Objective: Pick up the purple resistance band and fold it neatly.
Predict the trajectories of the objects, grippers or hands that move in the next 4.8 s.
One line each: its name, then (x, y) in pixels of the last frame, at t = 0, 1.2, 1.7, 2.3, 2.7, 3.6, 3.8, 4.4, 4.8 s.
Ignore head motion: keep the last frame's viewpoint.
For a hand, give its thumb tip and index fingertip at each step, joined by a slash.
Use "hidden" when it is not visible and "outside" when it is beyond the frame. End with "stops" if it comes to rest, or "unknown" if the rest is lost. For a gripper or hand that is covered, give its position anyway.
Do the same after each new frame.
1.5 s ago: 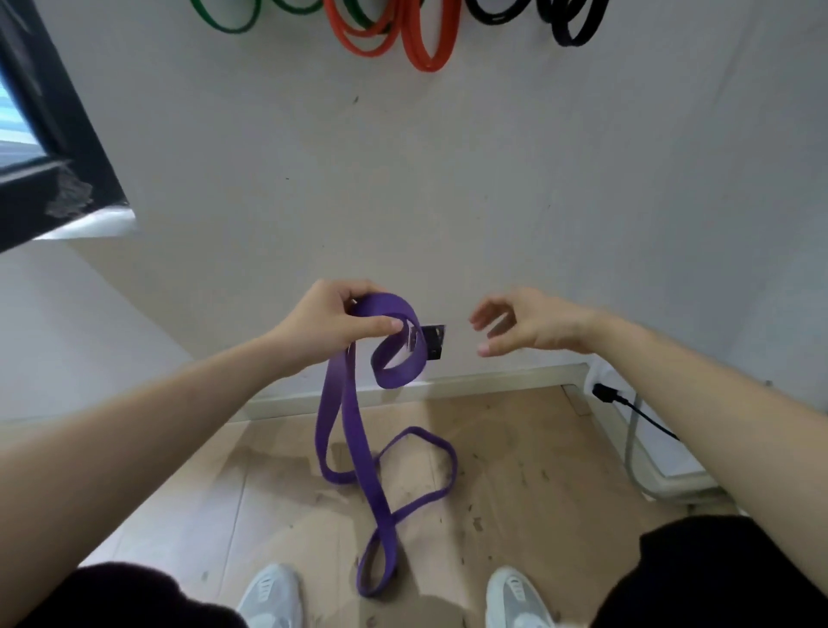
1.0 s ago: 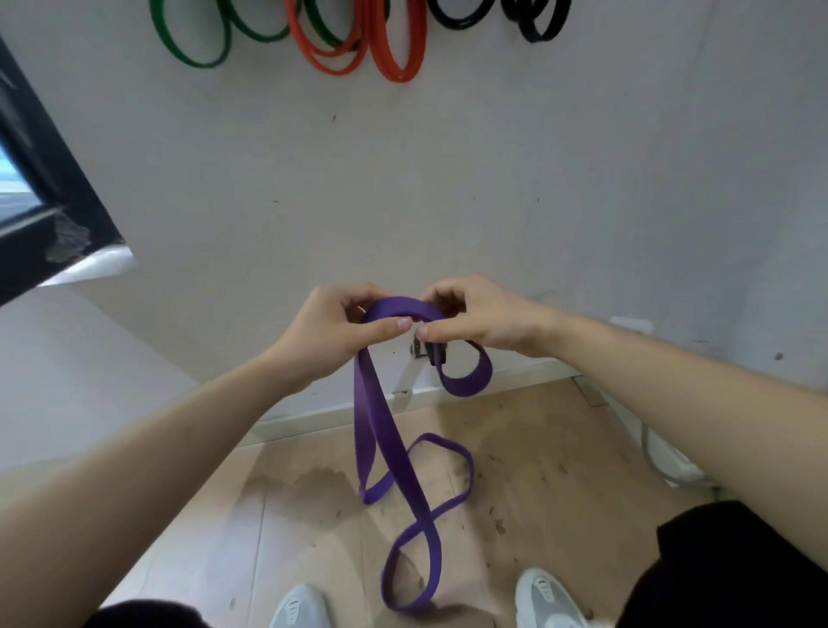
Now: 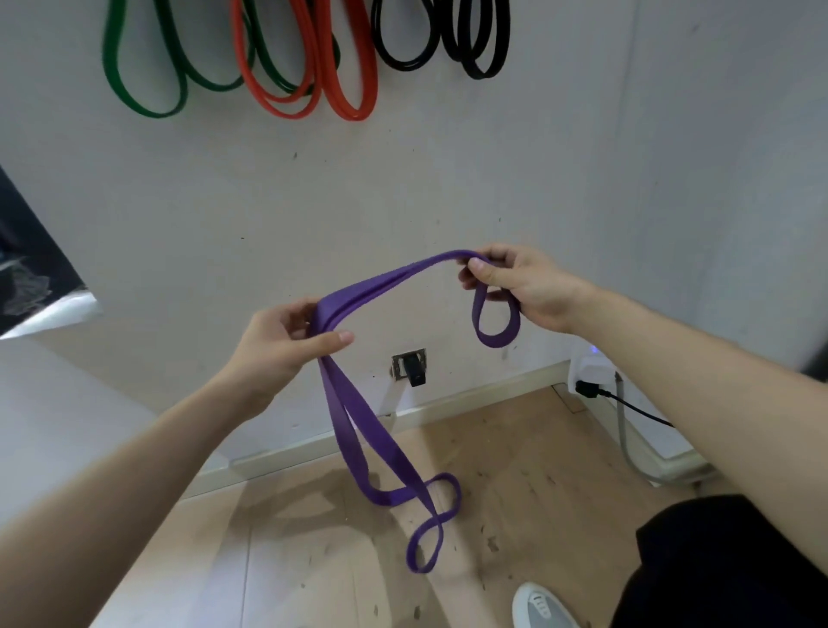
purple resistance band: (344, 388) (364, 380) (333, 341) (364, 291) (372, 281) (363, 292) (372, 302) (402, 263) (438, 266)
left hand: (358, 342)/(346, 315) (381, 407)/(375, 379) (348, 369)/(346, 342) (373, 314)/(373, 281) (381, 363)/(376, 339) (357, 341)/(352, 308) (375, 338)/(377, 298) (387, 384)/(375, 363) (387, 379)/(377, 351)
right hand: (469, 266)/(459, 266) (407, 262)/(401, 233) (466, 286)/(456, 261) (399, 340)/(386, 304) (380, 301)/(374, 273) (462, 318)/(450, 294) (415, 358)/(400, 323) (405, 285)/(399, 257) (471, 264)/(459, 245)

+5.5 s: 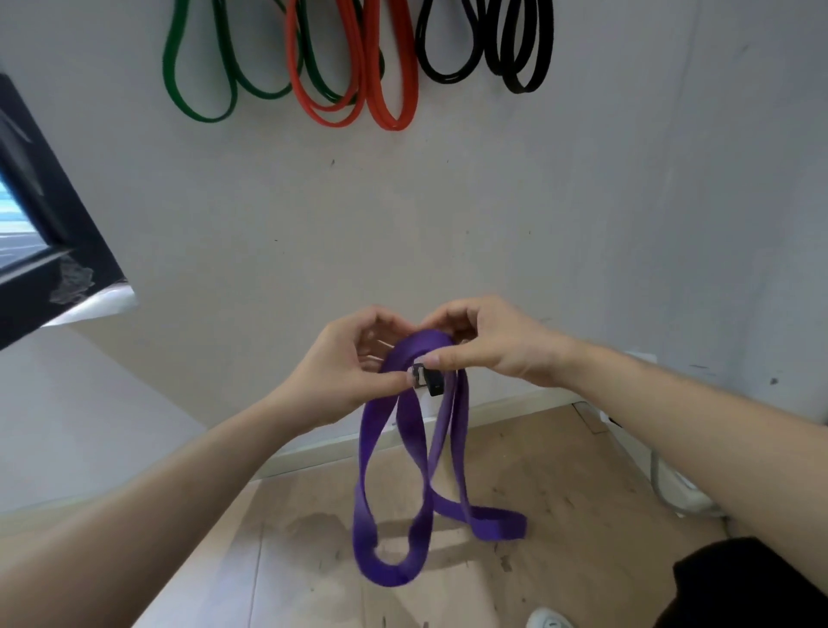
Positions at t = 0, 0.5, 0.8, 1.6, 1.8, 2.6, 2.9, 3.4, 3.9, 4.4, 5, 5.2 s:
purple resistance band: (440, 341) (488, 326) (492, 325) (471, 387) (468, 400) (492, 395) (488, 402) (515, 407) (476, 410) (515, 405) (545, 390) (538, 386)
left hand: (415, 379)/(410, 334) (442, 389)/(433, 354) (450, 381)/(448, 340) (419, 362)/(420, 340) (404, 348)/(404, 342) (428, 394)/(428, 363) (449, 402)/(444, 377) (411, 359)/(409, 329) (419, 370)/(412, 326) (409, 430)/(400, 408) (384, 367)/(397, 359) (397, 377)/(416, 390)
right hand: (424, 361)/(416, 334) (459, 303)/(441, 274) (476, 299)/(452, 271) (462, 410)/(433, 365) (440, 382)/(419, 341) (446, 338)/(434, 324) (455, 325)/(436, 311) (490, 361)/(465, 335) (436, 342)/(423, 316) (478, 310)/(462, 282) (503, 328)/(499, 308) (501, 331)/(497, 316)

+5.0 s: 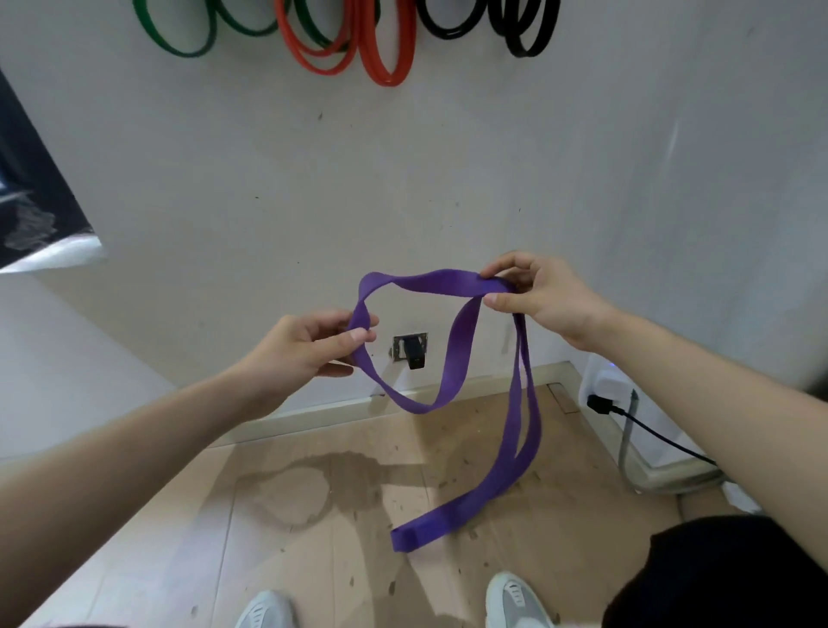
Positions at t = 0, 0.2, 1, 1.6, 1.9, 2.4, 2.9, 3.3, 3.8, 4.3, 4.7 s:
purple resistance band: (523, 363) (516, 358) (512, 344) (464, 384) (443, 398) (452, 361) (446, 297) (420, 302) (402, 288) (401, 243) (393, 342)
left hand: (364, 332)/(377, 324) (376, 341)/(395, 356) (316, 380)/(348, 339) (418, 380)/(412, 316) (407, 353)/(409, 332) (347, 320)/(340, 305) (382, 403)/(371, 382) (425, 342)/(416, 321) (378, 284)/(380, 284) (386, 291)/(385, 268) (399, 312)/(402, 287)
right hand: (487, 300)/(484, 279) (484, 303)/(481, 287) (488, 292)/(482, 279) (431, 353)/(426, 325) (425, 378)/(414, 344) (454, 388)/(446, 374) (438, 299)/(418, 268) (418, 325)/(409, 287) (417, 370)/(408, 351) (415, 266)/(399, 216) (408, 307)/(383, 270)

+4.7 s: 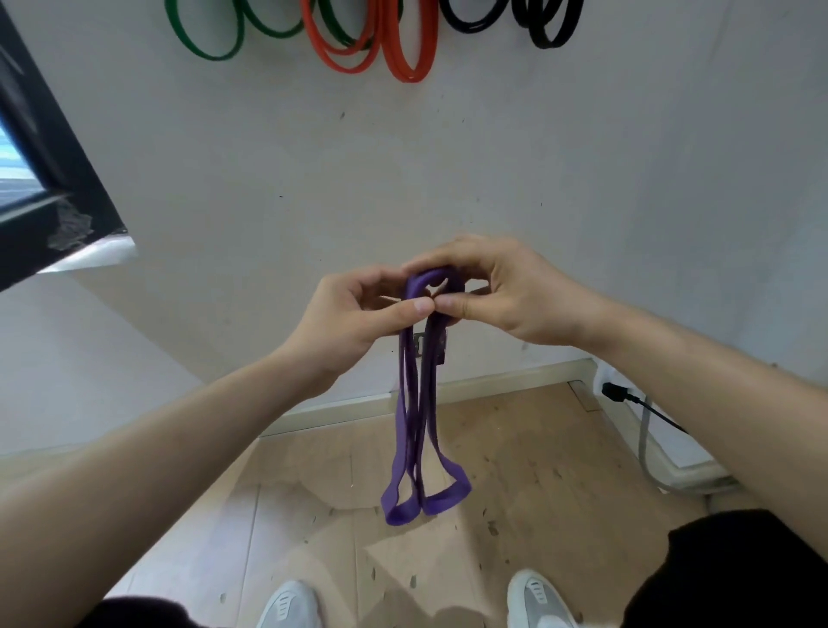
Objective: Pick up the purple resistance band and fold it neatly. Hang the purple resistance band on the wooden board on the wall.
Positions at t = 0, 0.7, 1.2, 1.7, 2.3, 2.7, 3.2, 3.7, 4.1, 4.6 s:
purple resistance band: (419, 337) (425, 314) (400, 324) (402, 327) (430, 284) (433, 287) (425, 278) (512, 125) outside outside
left hand: (425, 307)/(428, 283) (445, 374)/(437, 341) (421, 343)/(419, 318) (424, 345)/(426, 317) (420, 355)/(417, 330) (423, 319)/(423, 298) (424, 297)/(426, 282) (476, 163)/(467, 132) outside outside
right hand: (434, 302)/(409, 266) (475, 218)/(464, 192) (522, 314)/(516, 281) (425, 342)/(415, 308) (493, 240)/(487, 214) (506, 347)/(489, 327) (445, 319)/(433, 292) (538, 165)/(533, 117) outside outside

